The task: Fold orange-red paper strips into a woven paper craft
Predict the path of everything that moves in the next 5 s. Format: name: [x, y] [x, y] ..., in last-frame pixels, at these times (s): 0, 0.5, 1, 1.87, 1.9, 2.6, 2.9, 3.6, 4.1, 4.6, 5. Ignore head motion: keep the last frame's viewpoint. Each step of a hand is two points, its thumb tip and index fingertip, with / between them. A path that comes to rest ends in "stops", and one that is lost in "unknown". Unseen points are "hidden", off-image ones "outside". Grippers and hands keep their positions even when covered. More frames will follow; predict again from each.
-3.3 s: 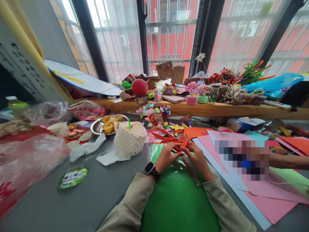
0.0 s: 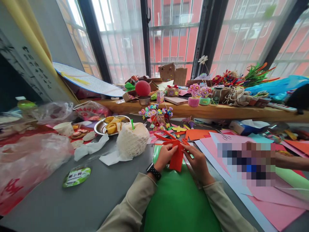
folded orange-red paper strip: [177, 157] [179, 157] [180, 159] [182, 163] [182, 163] [181, 161] [180, 160] [184, 143] [178, 143] [180, 141] [180, 140]
left hand: [178, 146]/[179, 151] [179, 146]/[180, 149] [181, 149]/[183, 151] [185, 153]/[184, 158] [186, 154]/[184, 159] [184, 152]/[184, 154] [183, 150]/[183, 153] [181, 147]/[177, 140] [184, 150]/[183, 153] [182, 148]/[181, 153] [180, 147]/[180, 150]
right hand: [184, 151]/[180, 145] [185, 153]/[179, 145] [187, 150]/[183, 147] [187, 149]/[186, 153] [187, 149]/[186, 153] [186, 150]/[185, 153] [186, 150]/[185, 154] [193, 145]/[194, 148] [187, 149]/[189, 154] [188, 149]/[186, 153] [185, 151]/[184, 149]

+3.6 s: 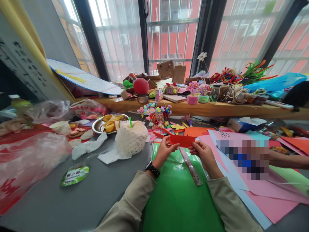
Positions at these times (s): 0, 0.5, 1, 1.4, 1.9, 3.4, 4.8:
folded orange-red paper strip: [182, 141] [177, 141] [179, 139] [178, 138] [179, 138] [179, 138] [172, 142]
left hand: [179, 144]/[175, 138] [182, 147]/[181, 150] [180, 146]/[180, 150] [179, 145]/[178, 148] [178, 144]/[177, 149] [183, 150]/[183, 148] [180, 148]/[180, 146]
right hand: [192, 143]/[192, 145] [185, 147]/[187, 152] [186, 146]/[185, 151] [183, 149]/[183, 146] [184, 152]/[180, 149] [185, 146]/[186, 150] [182, 149]/[182, 154]

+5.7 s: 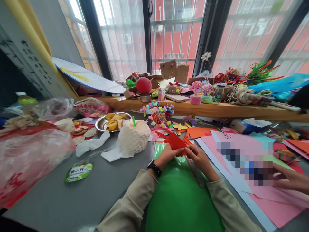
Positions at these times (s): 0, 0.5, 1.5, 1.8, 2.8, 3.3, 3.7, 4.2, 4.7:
folded orange-red paper strip: [176, 142] [178, 141] [183, 139] [183, 139] [178, 136] [180, 141] [187, 161] stops
right hand: [186, 149]/[187, 155] [188, 147]/[187, 154] [187, 146]/[188, 153] [187, 146]/[187, 152] [188, 146]/[186, 149] [190, 146]/[190, 149] [189, 147]/[189, 150] stops

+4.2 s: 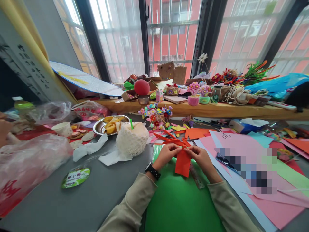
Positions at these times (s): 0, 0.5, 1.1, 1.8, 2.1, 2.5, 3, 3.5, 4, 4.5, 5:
folded orange-red paper strip: [183, 162] [185, 163] [186, 163] [188, 164] [187, 164] [188, 165] [185, 167] [180, 166] [180, 161] [178, 144] [178, 143]
left hand: [182, 149]/[182, 151] [183, 149]/[183, 152] [183, 150]/[182, 153] [184, 151]/[183, 154] [185, 152]/[183, 155] [185, 153]/[183, 156] [186, 155]/[185, 161] [187, 155]/[184, 160] [185, 153]/[184, 157] [184, 149]/[184, 147] [183, 149]/[182, 153]
right hand: [186, 150]/[186, 152] [187, 150]/[187, 154] [187, 150]/[185, 153] [188, 148]/[186, 152] [188, 148]/[187, 152] [188, 148]/[188, 152] [186, 149]/[185, 152] [187, 149]/[189, 154] [189, 147]/[191, 154] stops

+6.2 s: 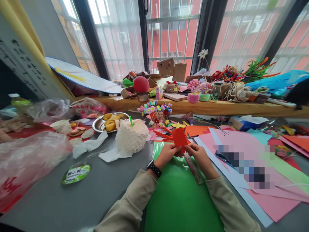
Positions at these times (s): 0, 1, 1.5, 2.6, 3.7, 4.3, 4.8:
folded orange-red paper strip: [180, 139] [179, 138] [179, 138] [182, 153] [182, 154] [179, 152] [178, 153]
left hand: [183, 147]/[184, 151] [184, 148]/[184, 148] [184, 148]/[184, 148] [184, 150]/[184, 152] [182, 146]/[183, 151] [180, 144]/[182, 143] [181, 145]/[182, 146]
right hand: [185, 146]/[186, 151] [187, 145]/[186, 149] [187, 145]/[186, 148] [186, 145]/[186, 145] [188, 146]/[183, 143] [186, 148]/[179, 142] [187, 146]/[183, 142]

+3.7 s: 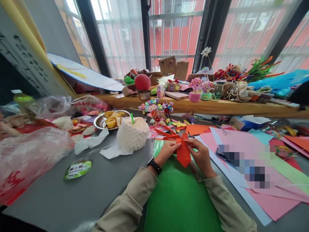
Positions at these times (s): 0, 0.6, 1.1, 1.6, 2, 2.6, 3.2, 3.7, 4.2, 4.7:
left hand: [183, 144]/[183, 149] [181, 142]/[182, 141] [182, 143]/[183, 144] [184, 146]/[184, 149] [184, 147]/[184, 148] [185, 148]/[184, 151] [185, 148]/[185, 151] [183, 146]/[183, 148] [182, 144]/[183, 146] [184, 148]/[185, 150]
right hand: [188, 144]/[184, 141] [186, 147]/[180, 140] [188, 144]/[183, 140] [186, 144]/[185, 146] [186, 144]/[185, 146] [187, 143]/[186, 147] stops

